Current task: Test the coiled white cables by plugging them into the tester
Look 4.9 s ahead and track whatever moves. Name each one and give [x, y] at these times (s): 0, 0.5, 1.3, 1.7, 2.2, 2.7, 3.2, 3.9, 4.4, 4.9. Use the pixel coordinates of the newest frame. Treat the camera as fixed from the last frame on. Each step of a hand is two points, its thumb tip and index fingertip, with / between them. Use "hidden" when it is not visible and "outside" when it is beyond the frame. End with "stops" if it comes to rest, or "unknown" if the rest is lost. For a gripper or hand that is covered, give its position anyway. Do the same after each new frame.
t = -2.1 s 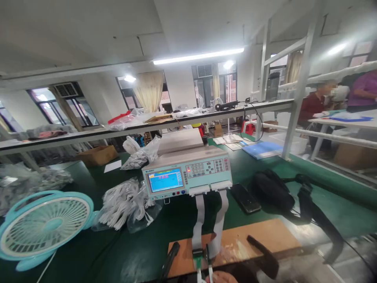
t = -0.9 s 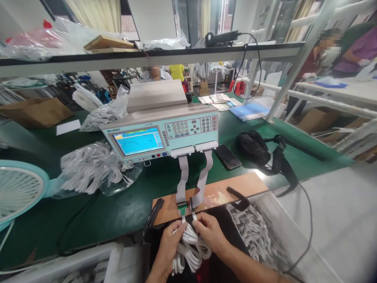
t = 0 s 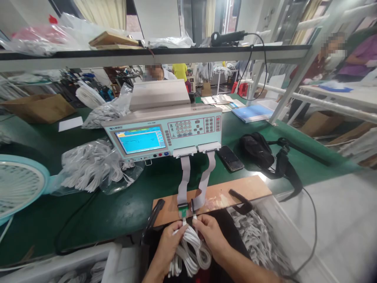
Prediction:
coiled white cable: [199, 248] [192, 239] [201, 249] [250, 225] hidden hidden hidden hidden hidden hidden
coiled white cable: [188, 258] [190, 261] [195, 267] [202, 272] [215, 246] [211, 269] [202, 253] [201, 243] [201, 241] [197, 243]
coiled white cable: [176, 265] [179, 270] [184, 281] [189, 282] [183, 260] [196, 274] [188, 270] [184, 262] [185, 251] [185, 245]
left hand: [190, 225]/[192, 228] [187, 222]/[188, 232] [190, 231]/[193, 233] [196, 230]/[199, 238] [194, 249]/[191, 243] [207, 268]/[212, 261] [197, 239]/[195, 241] [190, 228]/[192, 233] [189, 231]/[193, 241] [188, 226]/[189, 237]
right hand: [194, 220]/[198, 230] [194, 221]/[199, 231] [193, 224]/[197, 234] [235, 230]/[238, 233] [214, 246]/[210, 239] [211, 255]/[206, 236] [200, 233]/[202, 239] [196, 222]/[198, 228] stops

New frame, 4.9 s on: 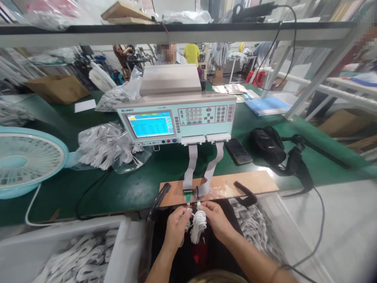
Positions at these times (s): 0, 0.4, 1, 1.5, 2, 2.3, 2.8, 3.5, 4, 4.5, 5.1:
coiled white cable: [199, 225] [198, 223] [199, 222] [198, 221] [241, 232] hidden hidden hidden hidden hidden hidden
coiled white cable: [187, 226] [187, 235] hidden hidden [193, 250] [208, 243] [204, 234] [209, 238] [207, 242] [199, 246] [202, 227]
left hand: [192, 210]/[192, 219] [190, 208]/[192, 217] [191, 204]/[193, 214] [191, 201]/[192, 213] [190, 217]/[193, 218] [202, 217]/[202, 212] [208, 256]/[217, 251] [212, 256]/[218, 254] [215, 264]/[216, 263] [199, 226]/[195, 229] [198, 216]/[197, 220]
right hand: [199, 206]/[199, 211] [199, 206]/[197, 210] [198, 207]/[195, 209] [198, 206]/[195, 210] [232, 223]/[236, 227] [208, 237]/[206, 239] [206, 233]/[206, 236] [208, 238]/[208, 238] [208, 238]/[209, 240] [207, 242]/[198, 240] [201, 209]/[202, 216]

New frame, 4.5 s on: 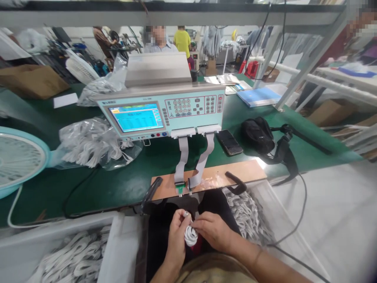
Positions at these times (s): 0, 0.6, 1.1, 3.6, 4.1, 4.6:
coiled white cable: [191, 234] [194, 216] [193, 215] [187, 217] [189, 215] [191, 216]
left hand: [191, 216]/[188, 219] [190, 207]/[189, 211] [187, 206]/[189, 214] outside unknown
right hand: [198, 230]/[190, 229] [192, 200]/[194, 206] [191, 200]/[192, 206] [183, 202]/[186, 198] [187, 198]/[185, 200] [189, 197]/[188, 202]

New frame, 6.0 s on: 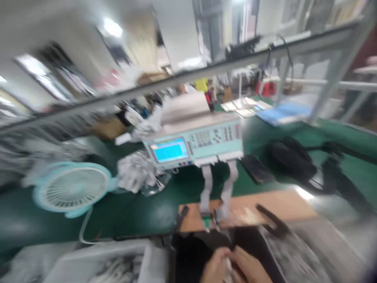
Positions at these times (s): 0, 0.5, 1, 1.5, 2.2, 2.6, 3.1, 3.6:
coiled white cable: [228, 269] [218, 263] [215, 255] [217, 251] [219, 250] [217, 252] [216, 250] [213, 242]
coiled white cable: hidden outside outside [204, 275] outside [220, 282] [220, 280] [211, 253]
left hand: [227, 255]/[231, 251] [221, 265]/[225, 254] [215, 245]/[214, 241] [213, 243]/[212, 238] [210, 232]/[215, 234] [207, 232]/[212, 232] [208, 234]/[212, 242] [208, 225]/[211, 236]
right hand: [229, 268]/[221, 262] [223, 258]/[224, 263] [219, 243]/[219, 248] [216, 231]/[216, 237] [214, 228]/[215, 233] [213, 228]/[216, 236] [212, 228]/[216, 238] [214, 230]/[212, 236]

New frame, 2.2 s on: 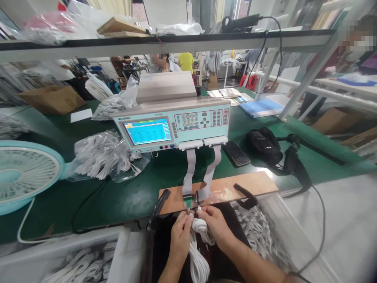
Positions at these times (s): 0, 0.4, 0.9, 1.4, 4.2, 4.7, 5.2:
coiled white cable: [202, 230] [200, 231] [199, 230] [196, 224] hidden hidden hidden
coiled white cable: [199, 263] [202, 258] [202, 255] [193, 233] hidden [206, 251] [202, 230]
left hand: [193, 215]/[198, 216] [190, 215]/[195, 214] [192, 217]/[195, 224] [191, 208]/[193, 218] unknown

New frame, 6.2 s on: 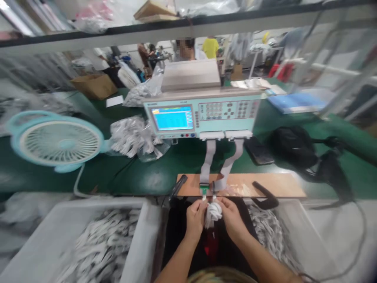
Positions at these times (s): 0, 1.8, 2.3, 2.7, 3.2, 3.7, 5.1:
coiled white cable: hidden hidden hidden hidden [212, 227] [225, 238] [218, 226]
coiled white cable: hidden hidden hidden hidden [201, 246] [218, 260] [211, 256]
right hand: [217, 198]/[215, 202] [215, 198]/[212, 204] [215, 198]/[212, 203] [216, 198]/[214, 205] [216, 202]/[218, 210] [242, 234]/[241, 213] [221, 210]/[220, 218]

